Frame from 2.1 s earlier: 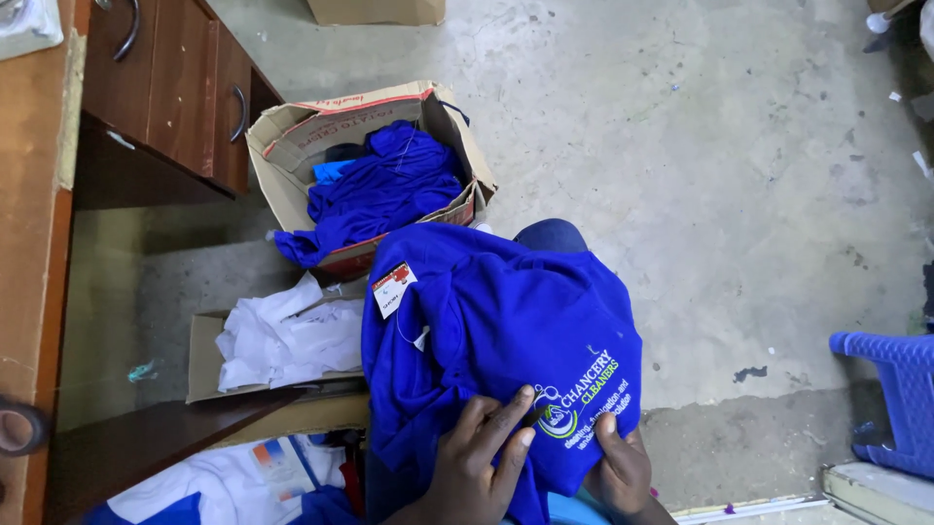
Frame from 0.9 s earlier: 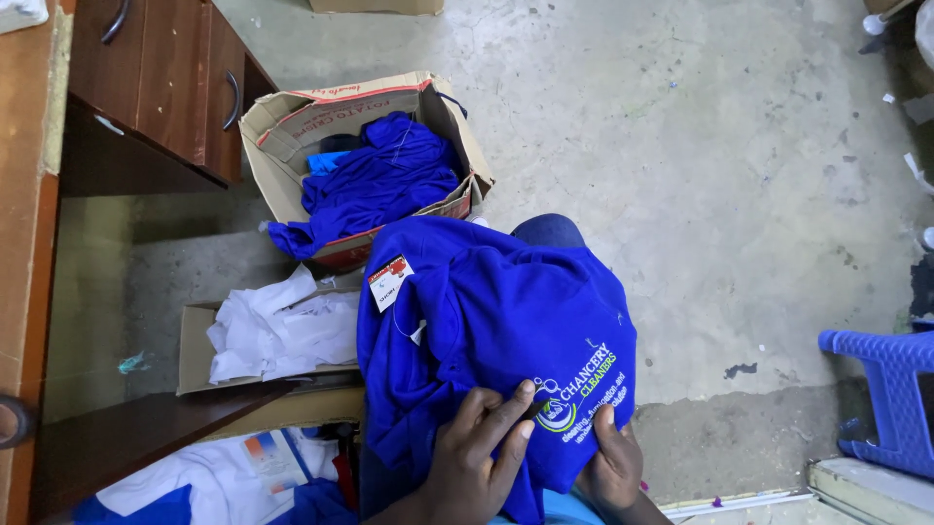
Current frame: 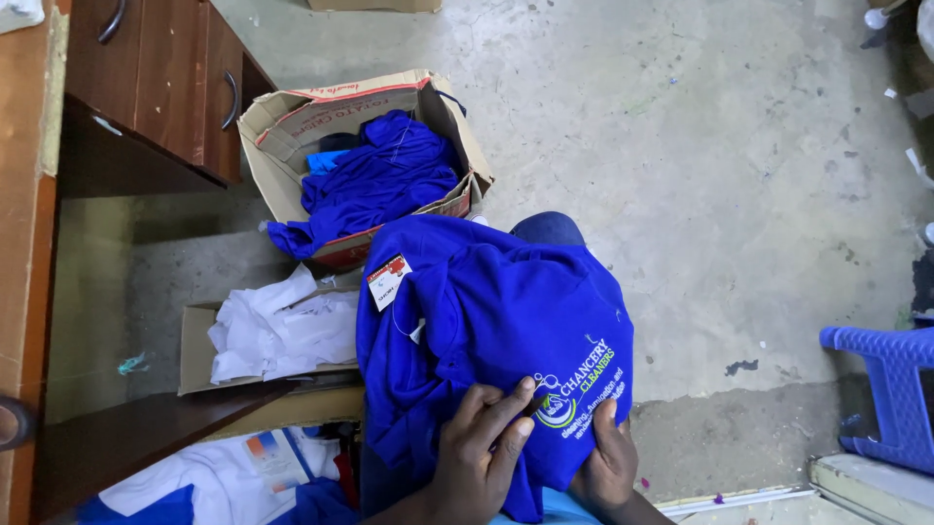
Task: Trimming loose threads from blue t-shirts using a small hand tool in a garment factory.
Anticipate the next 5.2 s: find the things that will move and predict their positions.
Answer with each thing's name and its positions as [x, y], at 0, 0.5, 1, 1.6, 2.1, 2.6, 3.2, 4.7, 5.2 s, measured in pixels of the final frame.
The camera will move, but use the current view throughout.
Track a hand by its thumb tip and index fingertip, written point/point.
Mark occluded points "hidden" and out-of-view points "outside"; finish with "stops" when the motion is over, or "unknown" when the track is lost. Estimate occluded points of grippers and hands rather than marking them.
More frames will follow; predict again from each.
right hand: [614, 396]/[584, 364] [608, 406]/[581, 370] [608, 407]/[588, 368] [607, 410]/[594, 367] [596, 409]/[589, 362] [595, 404]/[589, 359] [593, 406]/[587, 362] [588, 401]/[580, 358] [588, 398]/[583, 355]

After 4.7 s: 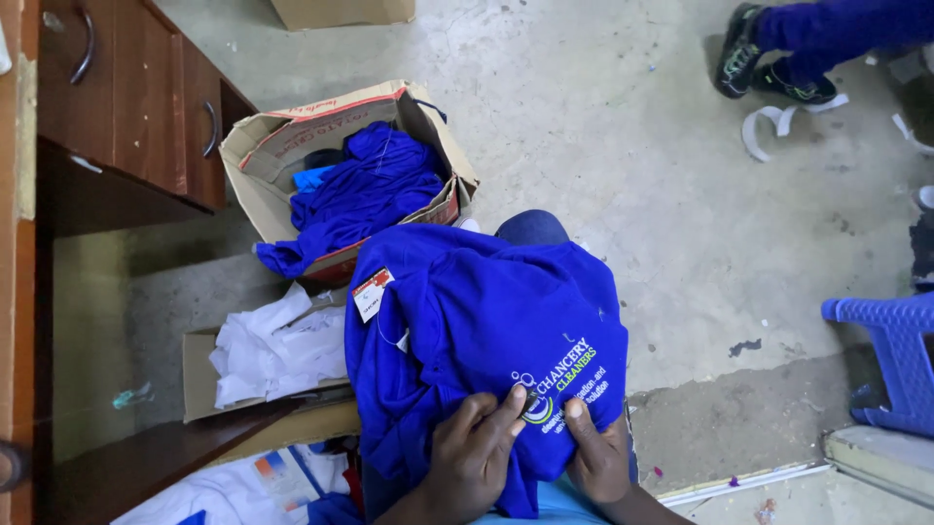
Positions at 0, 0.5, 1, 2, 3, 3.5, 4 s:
small purple-handled thread snips: [517, 414] [521, 407] [525, 419] [528, 418] [524, 417] [516, 396] [517, 380]
left hand: [516, 421]/[518, 392] [521, 414]/[522, 384] [526, 433]/[527, 393] [526, 435]/[528, 392] [521, 420]/[528, 396] [518, 404]/[517, 381] [519, 388]/[518, 357]
right hand: [572, 399]/[564, 356] [573, 396]/[568, 353] [571, 389]/[565, 353] [570, 390]/[566, 351] [567, 390]/[565, 350] [588, 364]/[558, 332] [582, 364]/[546, 334]

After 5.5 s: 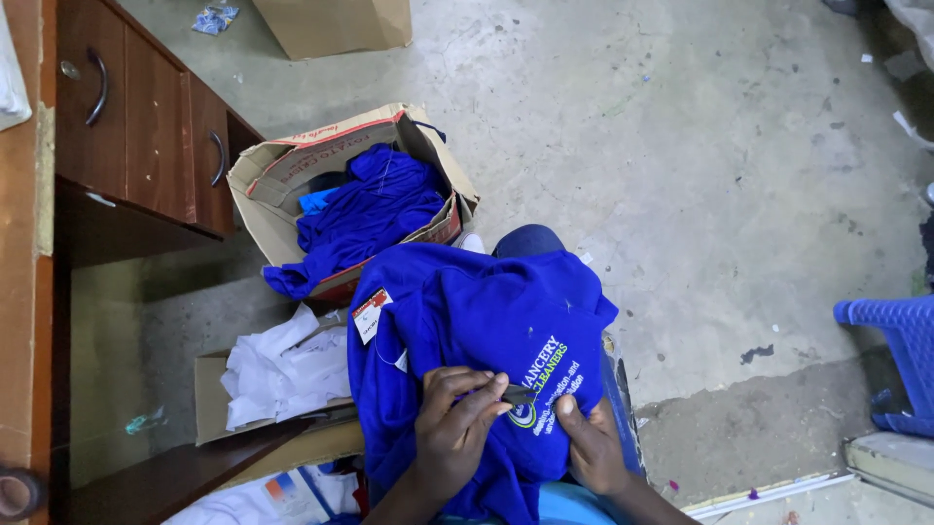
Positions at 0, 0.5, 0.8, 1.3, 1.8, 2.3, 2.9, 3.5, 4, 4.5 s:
small purple-handled thread snips: [506, 395] [509, 392] [521, 417] stops
left hand: [508, 401]/[503, 377] [509, 398]/[505, 374] [520, 429]/[523, 400] [520, 430]/[520, 398] [521, 429]/[521, 401] [515, 430]/[515, 401] stops
right hand: [563, 393]/[539, 352] [575, 397]/[552, 360] [596, 381]/[542, 363] [589, 388]/[544, 383] [588, 385]/[544, 369] [576, 408]/[560, 375] [574, 406]/[562, 370] [574, 416]/[581, 389] [578, 397]/[545, 382] [583, 401]/[555, 374]

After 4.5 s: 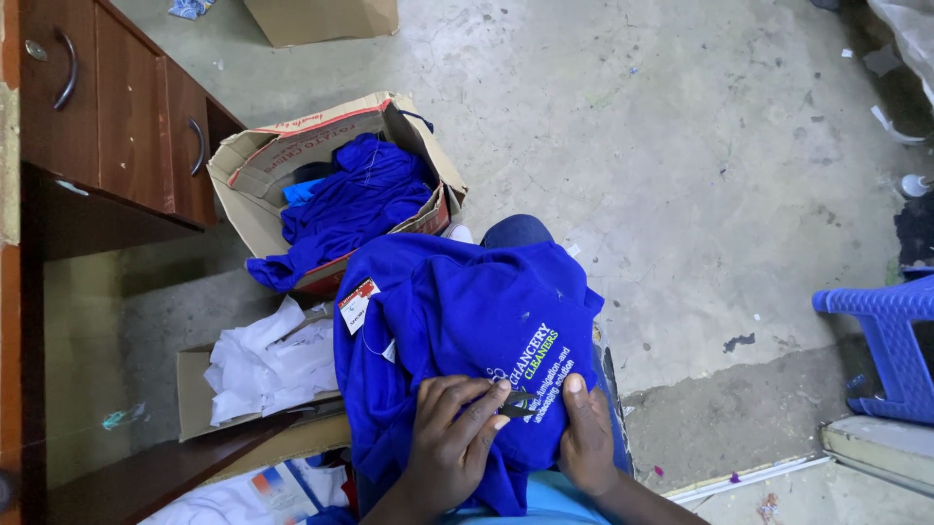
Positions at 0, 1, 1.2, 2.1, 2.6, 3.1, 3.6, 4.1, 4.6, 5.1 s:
small purple-handled thread snips: [506, 404] [504, 403] [504, 404] [506, 395] [507, 395] [504, 426] [468, 447] [501, 427] [515, 432] [513, 432]
left hand: [501, 418]/[507, 385] [501, 414]/[505, 384] [503, 414]/[506, 384] [503, 399]/[504, 381] [502, 395]/[509, 384] [514, 402]/[537, 399] [505, 463]/[502, 470] [516, 437]/[502, 392] [531, 448]/[508, 400] [525, 445]/[509, 405]
right hand: [572, 387]/[545, 361] [573, 371]/[526, 351] [572, 371]/[528, 354] [568, 373]/[524, 362] [565, 377]/[534, 351] [551, 398]/[548, 367] [560, 363]/[518, 374] [548, 361]/[522, 348] [554, 363]/[539, 341] [554, 369]/[539, 356]

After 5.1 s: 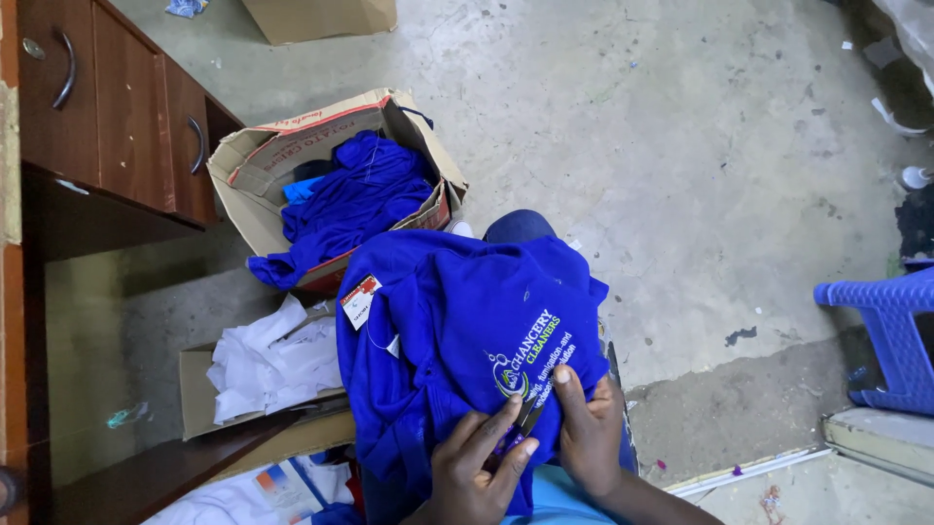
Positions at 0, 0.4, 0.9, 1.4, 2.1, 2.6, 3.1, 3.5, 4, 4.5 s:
small purple-handled thread snips: [520, 427] [517, 430] [518, 428] [513, 424] [518, 423] [516, 422] [509, 403] [507, 393] stops
left hand: [532, 441]/[515, 400] [526, 442]/[514, 401] [530, 442]/[519, 401] [522, 433]/[508, 394] [524, 435]/[517, 401] [524, 433]/[514, 396] [511, 408]/[522, 383] [529, 411]/[519, 376] [527, 404]/[523, 372] [532, 403]/[525, 370]
right hand: [561, 364]/[545, 352] [561, 361]/[543, 339] [563, 359]/[545, 339] [559, 361]/[540, 340] [559, 359]/[539, 342] [562, 366]/[540, 348] [561, 361]/[531, 379] [555, 361]/[526, 364] [556, 358]/[535, 389] [556, 356]/[529, 366]

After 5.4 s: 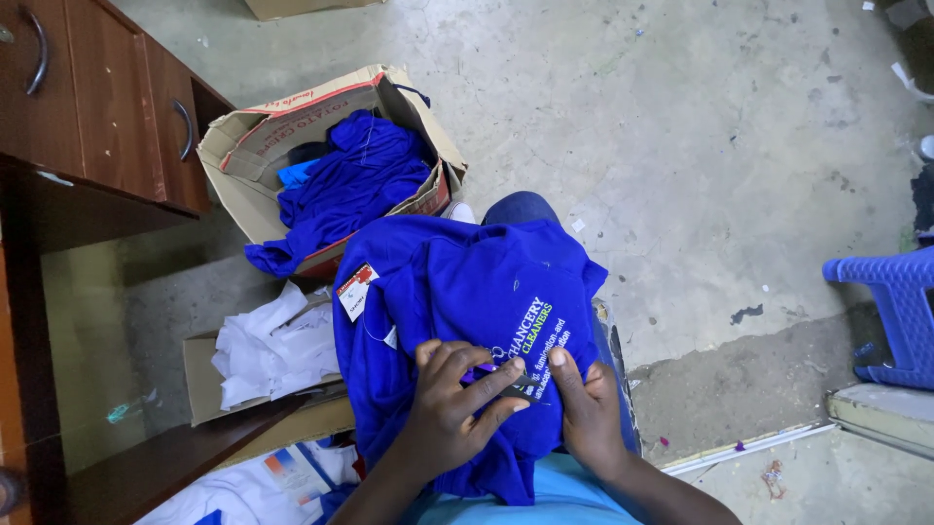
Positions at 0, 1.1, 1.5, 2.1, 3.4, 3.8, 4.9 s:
left hand: [527, 400]/[521, 366] [520, 395]/[511, 368] [518, 393]/[510, 368] [521, 390]/[514, 366] [524, 401]/[524, 365] [524, 382]/[520, 365] [524, 381]/[519, 363]
right hand: [552, 351]/[531, 377] [544, 356]/[546, 405] [547, 358]/[544, 405] [557, 358]/[519, 365] [580, 368]/[521, 353] [576, 369]/[520, 357] [578, 370]/[526, 348]

